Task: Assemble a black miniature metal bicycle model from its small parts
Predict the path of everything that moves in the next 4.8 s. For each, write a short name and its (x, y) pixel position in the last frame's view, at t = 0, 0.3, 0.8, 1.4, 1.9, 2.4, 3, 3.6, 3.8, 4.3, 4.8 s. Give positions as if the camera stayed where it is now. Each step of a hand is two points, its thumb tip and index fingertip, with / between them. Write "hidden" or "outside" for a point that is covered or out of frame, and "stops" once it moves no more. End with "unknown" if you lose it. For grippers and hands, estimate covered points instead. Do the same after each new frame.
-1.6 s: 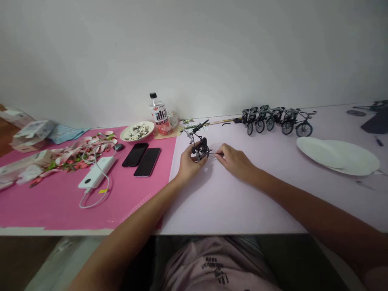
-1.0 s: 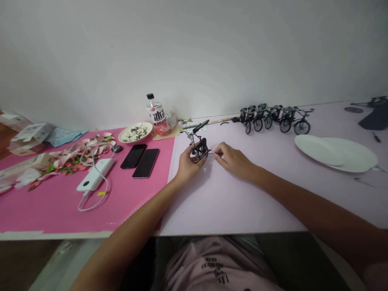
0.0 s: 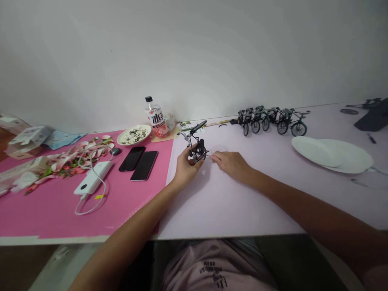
black miniature bicycle: (196, 144) (196, 144) (196, 146) (199, 147) (201, 149) (203, 149) (211, 144) (208, 148) stops
small black screwdriver: (211, 156) (217, 155) (228, 152) (217, 155) (219, 157) (219, 157) (223, 151) stops
left hand: (207, 159)/(198, 143) (208, 161)/(199, 145) (207, 160)/(199, 147) (209, 162)/(203, 149) (211, 165)/(204, 150) (209, 163)/(204, 151) (210, 160)/(207, 150) stops
right hand: (211, 157)/(214, 163) (210, 152)/(214, 167) (219, 145)/(215, 156) (209, 156)/(208, 155) (207, 158)/(206, 159) (207, 158)/(207, 157) (212, 152)/(218, 149) (214, 156)/(217, 152) stops

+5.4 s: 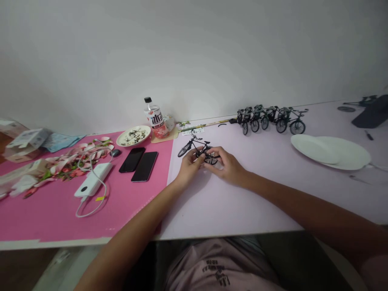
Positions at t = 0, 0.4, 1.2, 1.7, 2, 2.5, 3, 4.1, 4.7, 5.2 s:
black miniature bicycle: (199, 150) (196, 148) (191, 148) (189, 147) (185, 147) (187, 147) (188, 148) (188, 149) (190, 149) (191, 150)
small black screwdriver: (215, 157) (224, 148) hidden hidden hidden (228, 148) (225, 150) (223, 151) (221, 156) (220, 157)
left hand: (206, 153)/(203, 148) (204, 150)/(200, 145) (206, 154)/(195, 142) (205, 154)/(192, 142) (203, 153)/(188, 139) (204, 154)/(190, 141) (204, 155)/(192, 141) (206, 155)/(192, 142) (207, 156)/(193, 143) (207, 156)/(197, 147)
right hand: (207, 166)/(207, 154) (215, 149)/(217, 146) (217, 149)/(213, 153) (214, 160)/(215, 161) (217, 151)/(218, 152) (212, 152)/(215, 148) (211, 154)/(212, 154) (211, 156)/(212, 156) (210, 158)/(208, 155) (211, 158)/(206, 157)

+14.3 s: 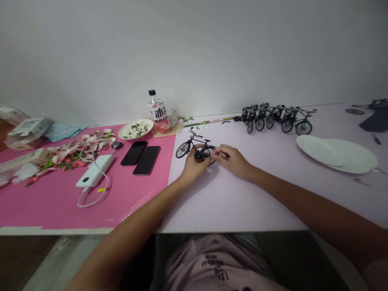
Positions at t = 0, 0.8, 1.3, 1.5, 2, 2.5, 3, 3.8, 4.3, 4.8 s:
right hand: (212, 156)/(213, 158) (213, 157)/(213, 158) (213, 157)/(213, 159) (213, 159)/(213, 159) (213, 159)/(212, 160) (214, 159)/(212, 160) (214, 159)/(212, 160) (212, 157)/(214, 157) (212, 157)/(214, 157) (214, 156)/(220, 155)

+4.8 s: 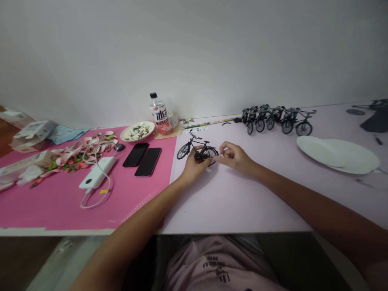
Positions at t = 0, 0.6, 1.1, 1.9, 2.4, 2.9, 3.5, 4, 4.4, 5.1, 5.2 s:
small black screwdriver: (227, 153) (225, 155) (223, 156) (221, 155) stops
left hand: (213, 160)/(205, 148) (211, 157)/(203, 148) (211, 158)/(203, 148) (209, 159)/(201, 147) stops
right hand: (215, 157)/(221, 156) (217, 157)/(215, 157) (216, 158)/(213, 158) (218, 156)/(218, 160) (216, 157)/(217, 158) (216, 158)/(216, 157) (217, 157)/(217, 156) (216, 155)/(221, 158) stops

